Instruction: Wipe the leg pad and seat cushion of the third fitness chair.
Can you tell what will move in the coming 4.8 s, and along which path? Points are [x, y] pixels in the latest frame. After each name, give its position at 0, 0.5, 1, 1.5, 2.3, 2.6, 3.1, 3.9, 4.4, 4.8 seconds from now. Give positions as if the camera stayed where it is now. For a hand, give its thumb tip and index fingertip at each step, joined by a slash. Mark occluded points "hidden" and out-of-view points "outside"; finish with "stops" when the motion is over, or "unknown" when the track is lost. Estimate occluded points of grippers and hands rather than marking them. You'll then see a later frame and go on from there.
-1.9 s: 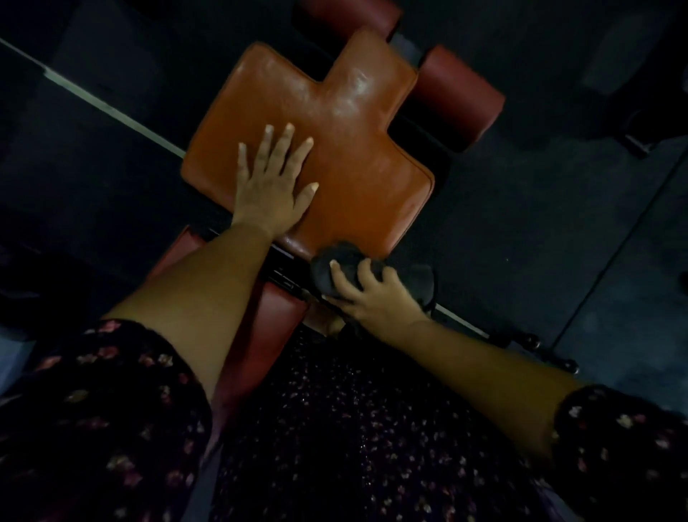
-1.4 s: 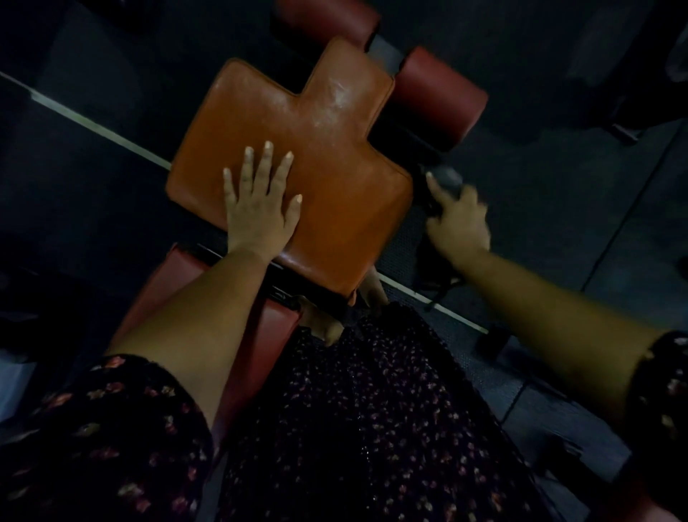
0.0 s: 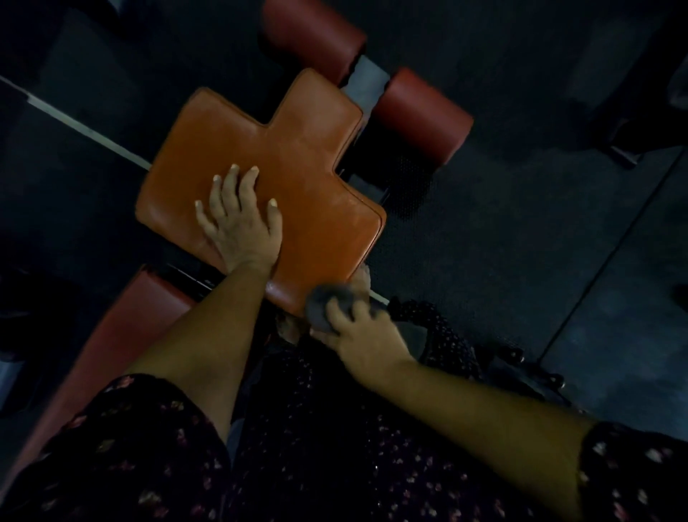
dark grey cleaning cloth: [349, 314] [344, 97] [276, 63] [285, 53] [346, 94] [335, 94] [373, 132] [379, 203] [379, 208] [374, 215]
right hand: [337, 346]/[305, 320] [344, 123]/[308, 68] [290, 84]/[264, 81] [289, 80]/[271, 73] [325, 72]/[307, 58] [310, 60]/[300, 41] [361, 97]/[346, 71] [356, 165]/[362, 151] [362, 180]/[359, 152] [353, 187]/[354, 152]

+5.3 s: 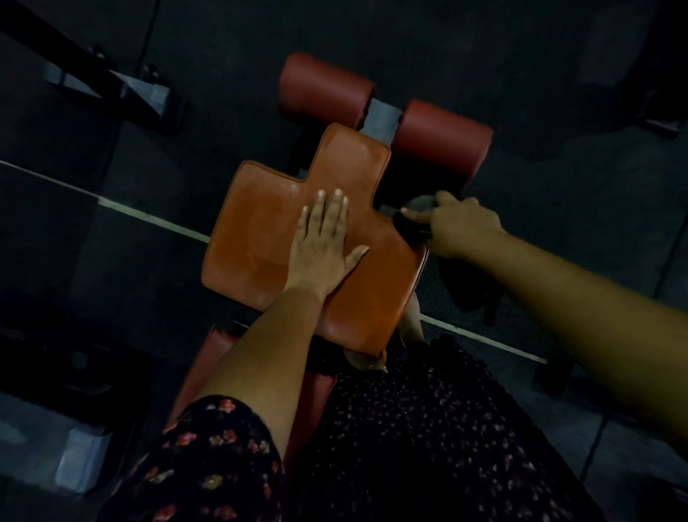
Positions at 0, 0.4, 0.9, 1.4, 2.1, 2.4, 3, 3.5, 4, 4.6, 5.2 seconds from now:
dark grey cleaning cloth: [432, 228] [419, 229] [406, 228] [432, 248] [405, 330] [413, 350] [386, 373] [359, 375] [330, 311] [226, 284] [195, 263]
left hand: [365, 240]/[338, 194] [363, 241]/[339, 201] [361, 245]/[342, 208] [364, 290]/[385, 260] [364, 297]/[390, 266] [372, 303]/[385, 270] [363, 311]/[374, 277] [264, 361]/[246, 338] [257, 373]/[227, 359] [259, 385]/[236, 359] [259, 384]/[236, 360]
right hand: [426, 235]/[406, 201] [419, 235]/[405, 199] [407, 235]/[387, 198] [436, 248]/[438, 210] [415, 302]/[438, 266] [425, 318]/[437, 283] [386, 353]/[400, 332] [372, 410]/[334, 385] [325, 349]/[311, 341] [249, 310]/[229, 317] [204, 289]/[180, 279]

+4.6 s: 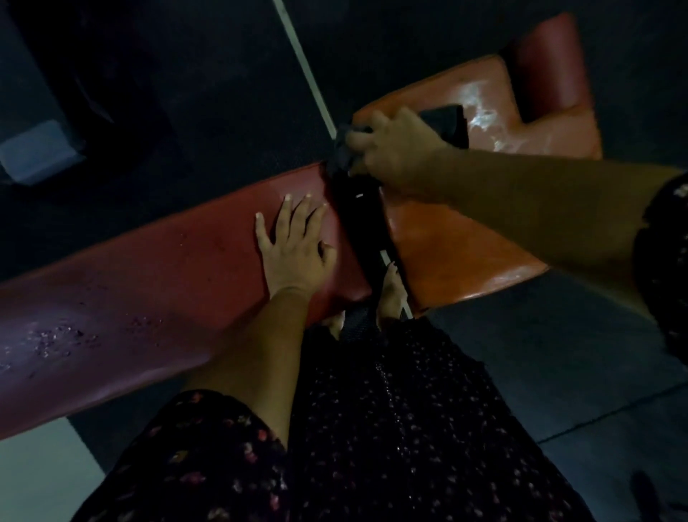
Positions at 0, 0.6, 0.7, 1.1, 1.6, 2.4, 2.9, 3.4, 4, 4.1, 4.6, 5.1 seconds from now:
dark grey cleaning cloth: [387, 140] [378, 95] [366, 110] [423, 82] [502, 68] [507, 81] [334, 201] [331, 255] [310, 198] [310, 217] [306, 296] [275, 242]
left hand: [322, 244]/[317, 206] [322, 243]/[314, 207] [322, 242]/[315, 207] [323, 242]/[316, 209] [320, 239]/[313, 206] [321, 240]/[316, 205] [314, 243]/[292, 198] [249, 276]/[240, 244] [202, 311]/[182, 279] stops
right hand: [383, 179]/[354, 169] [361, 124]/[346, 95] [359, 139]/[338, 114] [415, 85]/[407, 57] [489, 59]/[489, 26] [507, 66]/[483, 26] [332, 209]/[313, 161] [340, 288]/[314, 243] [302, 192]/[279, 150] [302, 217]/[275, 173] [319, 319]/[286, 284] [288, 266]/[249, 232]

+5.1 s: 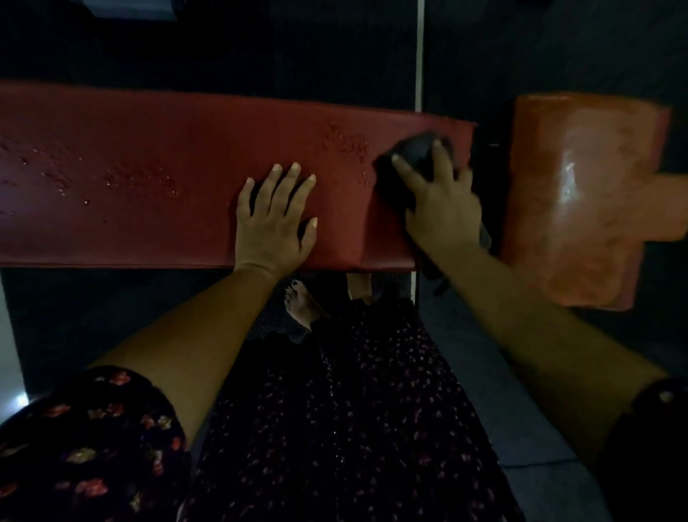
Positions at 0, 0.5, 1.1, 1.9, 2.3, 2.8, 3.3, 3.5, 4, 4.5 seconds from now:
dark grey cleaning cloth: [417, 178] [404, 200] [391, 250] [364, 172] [343, 220] [334, 175] [307, 158] [344, 103] [291, 274] [313, 109]
left hand: [309, 215]/[302, 175] [292, 215]/[288, 175] [291, 216]/[288, 179] [278, 210]/[273, 177] [259, 215]/[244, 181] [227, 210]/[205, 175] [217, 223]/[183, 194] [206, 221]/[185, 193] [177, 231]/[161, 208] [169, 242]/[147, 215]
right hand: [414, 207]/[398, 157] [416, 217]/[382, 190] [402, 289]/[366, 268] [372, 223]/[330, 198] [352, 233]/[315, 223] [335, 211]/[289, 183] [311, 163]/[266, 154] [323, 104]/[284, 77] [293, 316]/[264, 307] [299, 107]/[255, 78]

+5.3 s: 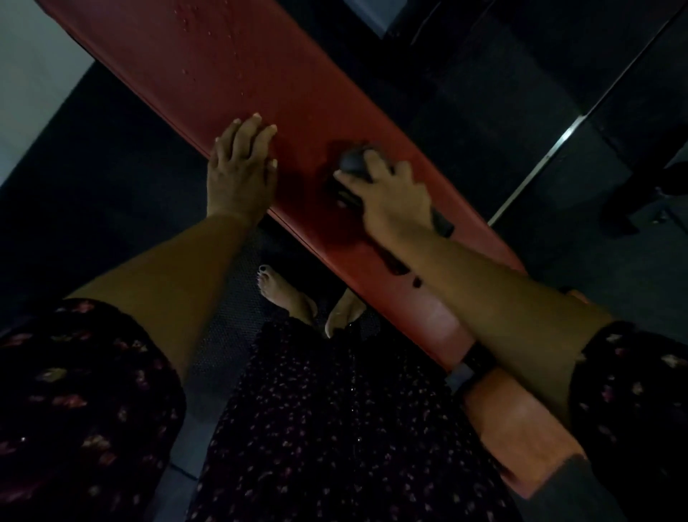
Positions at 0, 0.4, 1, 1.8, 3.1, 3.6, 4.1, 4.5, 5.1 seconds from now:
dark grey cleaning cloth: [374, 188] [365, 145] [333, 155] [263, 178] [339, 79] [227, 137] [296, 42] [191, 111] [246, 20]
left hand: [265, 157]/[264, 128] [240, 141]/[246, 114] [216, 123]/[217, 97] [216, 112]/[199, 66] [200, 103]/[192, 63] [157, 58]/[145, 26] [163, 65]/[148, 36] [151, 54]/[144, 22] [128, 44]/[127, 14]
right hand: [380, 198]/[347, 164] [357, 169]/[327, 125] [341, 168]/[310, 130] [254, 189]/[221, 159] [335, 81]/[321, 29] [225, 162]/[196, 139] [291, 55]/[269, 5] [175, 139]/[146, 120] [239, 42]/outside

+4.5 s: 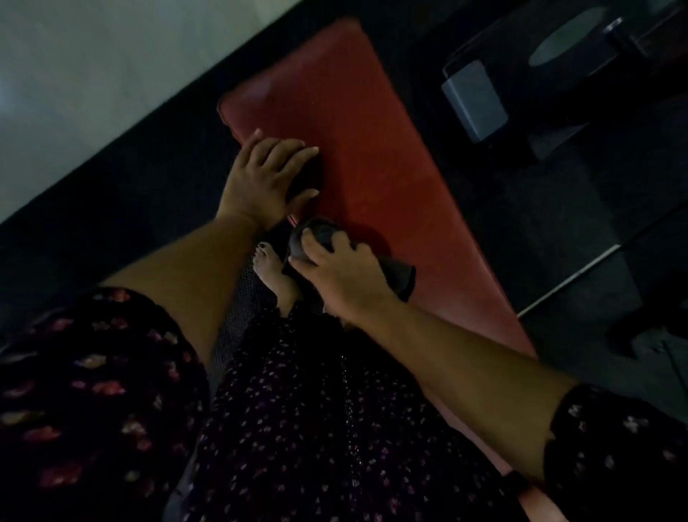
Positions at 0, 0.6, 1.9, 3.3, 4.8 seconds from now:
dark grey cleaning cloth: [339, 253] [412, 186] [297, 191] [401, 63] [331, 16]
left hand: [314, 188]/[309, 149] [295, 174]/[296, 138] [255, 120]/[258, 99] [325, 215]/[328, 170] [293, 155]/[253, 113]
right hand: [319, 277]/[294, 249] [398, 199]/[394, 147] [279, 205]/[255, 179] [396, 74]/[366, 46] [289, 34]/[283, 13]

